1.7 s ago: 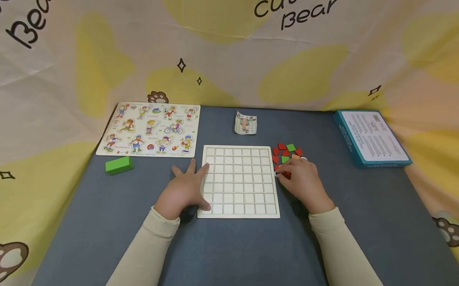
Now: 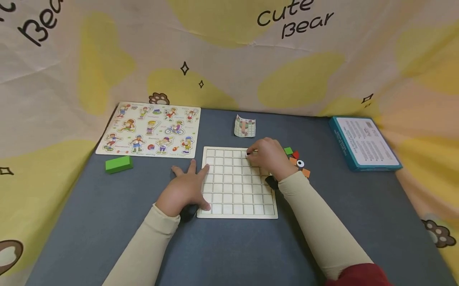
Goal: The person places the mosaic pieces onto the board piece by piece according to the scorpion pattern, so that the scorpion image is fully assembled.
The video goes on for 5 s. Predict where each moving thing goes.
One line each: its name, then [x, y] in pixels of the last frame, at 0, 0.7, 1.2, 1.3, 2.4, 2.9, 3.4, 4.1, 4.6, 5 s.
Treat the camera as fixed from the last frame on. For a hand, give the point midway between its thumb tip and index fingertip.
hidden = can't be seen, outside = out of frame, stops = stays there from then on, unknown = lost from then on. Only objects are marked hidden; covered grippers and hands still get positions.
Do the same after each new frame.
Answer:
white round eye piece: [300, 164] [300, 164] hidden hidden [299, 164] [299, 163] [236, 151] [228, 154] stops
right hand: [245, 156] [240, 160] [276, 150] [284, 152] [298, 169] [297, 168] [233, 153] [227, 157] [230, 153] [269, 143]

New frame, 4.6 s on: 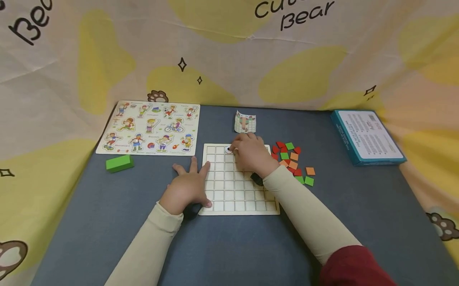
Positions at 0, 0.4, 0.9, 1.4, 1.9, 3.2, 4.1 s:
green square tile: [290, 146] [290, 147] [290, 147] [290, 147] [266, 154] [248, 166] [248, 166]
right hand: [230, 150] [269, 139] [290, 149] [291, 149] [267, 157] [284, 156] [282, 155]

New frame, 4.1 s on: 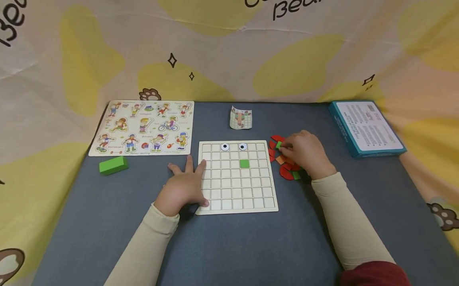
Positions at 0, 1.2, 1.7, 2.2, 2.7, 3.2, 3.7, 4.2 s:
green square tile: [279, 145] [224, 164] stops
red quarter-circle tile: hidden [297, 146] [297, 146] [297, 146] [296, 146] [296, 146] [298, 148] [272, 151]
right hand: [279, 151] [224, 168] [268, 142] [303, 139] [295, 149] [295, 149] [295, 148] [271, 153]

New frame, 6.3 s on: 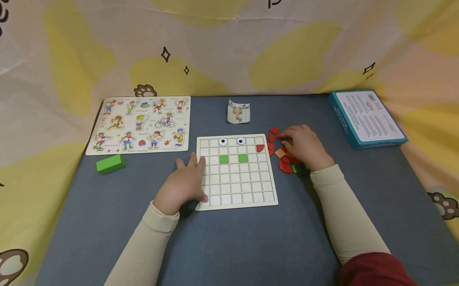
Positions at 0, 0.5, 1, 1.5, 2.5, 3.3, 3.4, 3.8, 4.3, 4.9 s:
red quarter-circle tile: [280, 137] [281, 140] [280, 140] [282, 141] [229, 148] [204, 151] stops
right hand: [280, 141] [280, 140] [279, 142] [280, 142] [226, 150] [203, 154] [204, 154] [205, 152] [249, 130] [288, 140]

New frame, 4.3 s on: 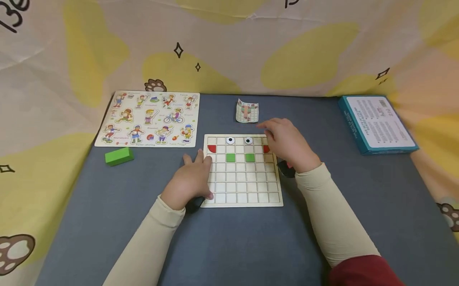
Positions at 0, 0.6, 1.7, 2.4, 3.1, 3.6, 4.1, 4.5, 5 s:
orange square tile: [300, 146] [300, 146] [301, 145] [247, 158] [240, 157] stops
right hand: [259, 130] [297, 142] [298, 148] [244, 158] [238, 162] [241, 158] [304, 155] [318, 164] [314, 166]

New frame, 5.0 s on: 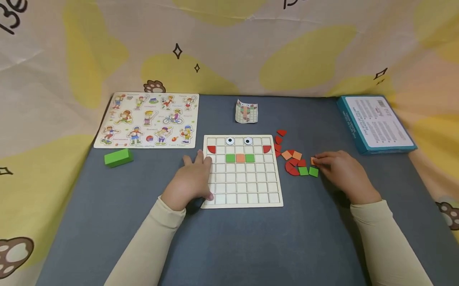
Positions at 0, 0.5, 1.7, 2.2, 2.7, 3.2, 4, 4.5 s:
orange square tile: [313, 160] [322, 165] [239, 167] stops
orange square tile: [297, 155] [297, 155] [297, 155] [297, 155] [297, 155] [299, 154] [303, 152] [314, 155]
right hand: [313, 166] [321, 172] [240, 172] [240, 171] [241, 170] [272, 155] [307, 159] [315, 161]

